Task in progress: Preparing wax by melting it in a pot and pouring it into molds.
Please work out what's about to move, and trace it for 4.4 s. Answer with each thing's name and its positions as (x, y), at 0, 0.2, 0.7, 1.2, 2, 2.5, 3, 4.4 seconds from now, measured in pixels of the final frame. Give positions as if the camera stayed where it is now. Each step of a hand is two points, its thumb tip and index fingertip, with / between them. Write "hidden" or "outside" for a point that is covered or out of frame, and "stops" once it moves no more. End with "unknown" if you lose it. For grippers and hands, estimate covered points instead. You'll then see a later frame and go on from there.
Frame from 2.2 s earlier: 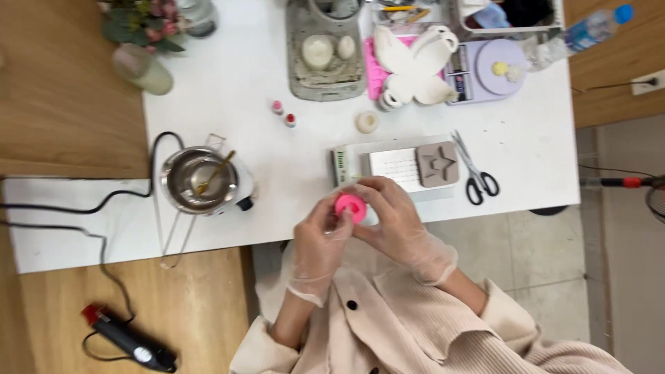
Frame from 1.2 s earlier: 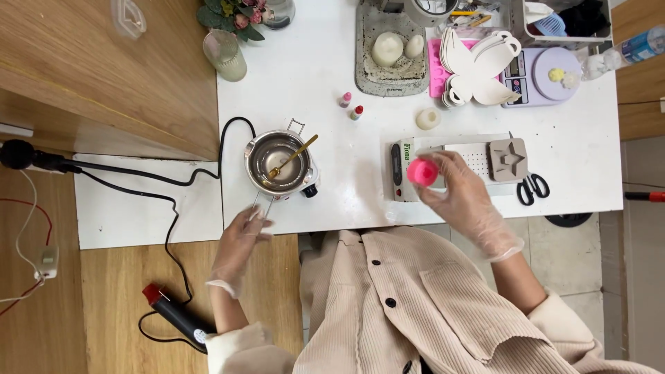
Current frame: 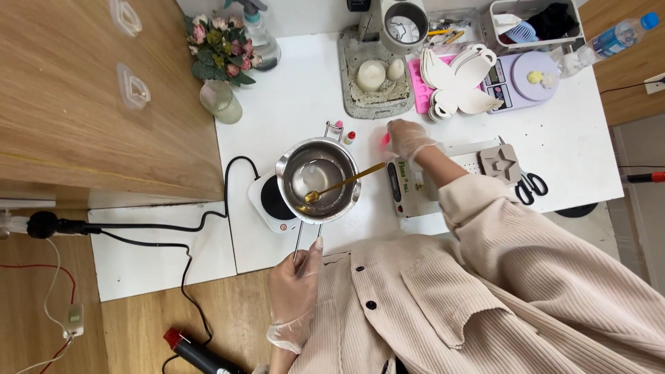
steel melting pot with wire handle: (318, 181) (320, 172) (334, 152) (385, 139) (505, 131) (494, 137) (495, 138) (505, 136)
long gold spoon: (344, 182) (347, 173) (361, 157) (392, 149) (534, 122) (524, 127) stops
left hand: (318, 245)/(319, 271) (320, 237)/(321, 260) (327, 219)/(323, 247) (369, 204)/(356, 228) (483, 194)/(467, 210) (477, 197)/(463, 211) (476, 196)/(463, 212) (482, 195)/(472, 207)
right hand: (387, 144)/(393, 134) (389, 155)/(393, 139) (387, 136)/(392, 120) (438, 139)/(433, 128) (588, 106)/(560, 111) (565, 114)/(540, 117) stops

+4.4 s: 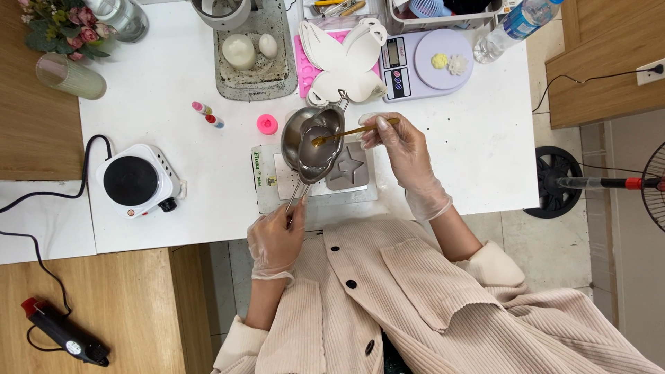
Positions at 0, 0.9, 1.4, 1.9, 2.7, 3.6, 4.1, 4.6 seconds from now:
steel melting pot with wire handle: (313, 142) (314, 143) (315, 143) (315, 143) (315, 143) (312, 142) (305, 139) (286, 152)
long gold spoon: (352, 131) (354, 130) (354, 130) (355, 129) (354, 130) (356, 130) (359, 126) (332, 136)
left hand: (302, 203)/(296, 214) (302, 204)/(295, 219) (303, 203)/(296, 220) (303, 203)/(294, 222) (303, 203)/(295, 221) (304, 203)/(295, 219) (301, 201)/(294, 215) (285, 207)/(287, 228)
right hand: (381, 122)/(366, 122) (382, 121)/(366, 121) (382, 121)/(366, 121) (382, 121)/(366, 121) (382, 121)/(366, 121) (384, 121)/(368, 121) (389, 116)/(373, 117) (364, 122)/(349, 126)

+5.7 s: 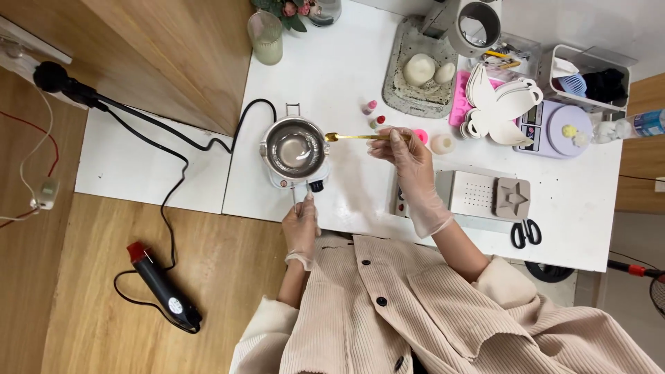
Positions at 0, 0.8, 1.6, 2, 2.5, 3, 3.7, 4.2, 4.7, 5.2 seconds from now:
steel melting pot with wire handle: (294, 149) (302, 146) (305, 144) stops
long gold spoon: (364, 137) (342, 136) (335, 137) (337, 140) (342, 141) (352, 140) (321, 124) (322, 141) (317, 149) (320, 134)
left hand: (310, 194)/(314, 215) (309, 193)/(321, 204) (305, 194)/(312, 192) (291, 187)/(286, 184) (311, 183)/(314, 201) (314, 183)/(317, 201) (317, 182)/(320, 200) (319, 184)/(326, 198) (322, 183)/(333, 193) (325, 180)/(333, 191)
right hand: (398, 133)/(382, 133) (358, 136)/(357, 135) (350, 139)/(348, 137) (352, 141)/(349, 138) (357, 142)/(355, 140) (365, 136)/(362, 138) (340, 126)/(338, 122) (333, 153)/(328, 143) (325, 145)/(326, 144) (329, 142)/(327, 135)

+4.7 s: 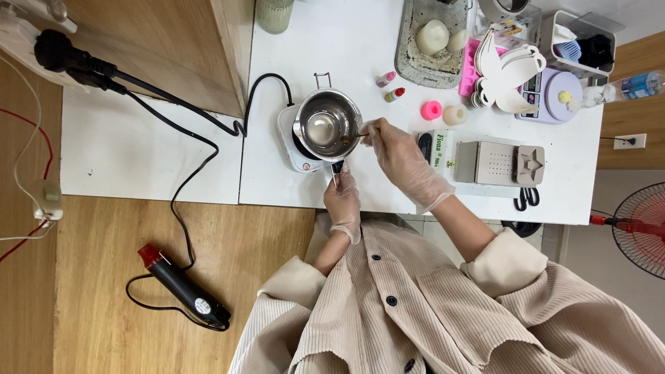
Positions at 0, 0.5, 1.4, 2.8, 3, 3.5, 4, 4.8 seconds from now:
long gold spoon: (359, 135) (360, 118) (359, 130) (364, 119) (359, 109) (361, 103) (368, 101) (387, 127)
right hand: (369, 131)/(368, 129) (371, 128)/(368, 119) (375, 132)/(373, 126) (378, 114)/(376, 109) (375, 114)/(372, 107) (377, 112)/(373, 104) (384, 104)/(378, 101) (409, 134)/(402, 125)

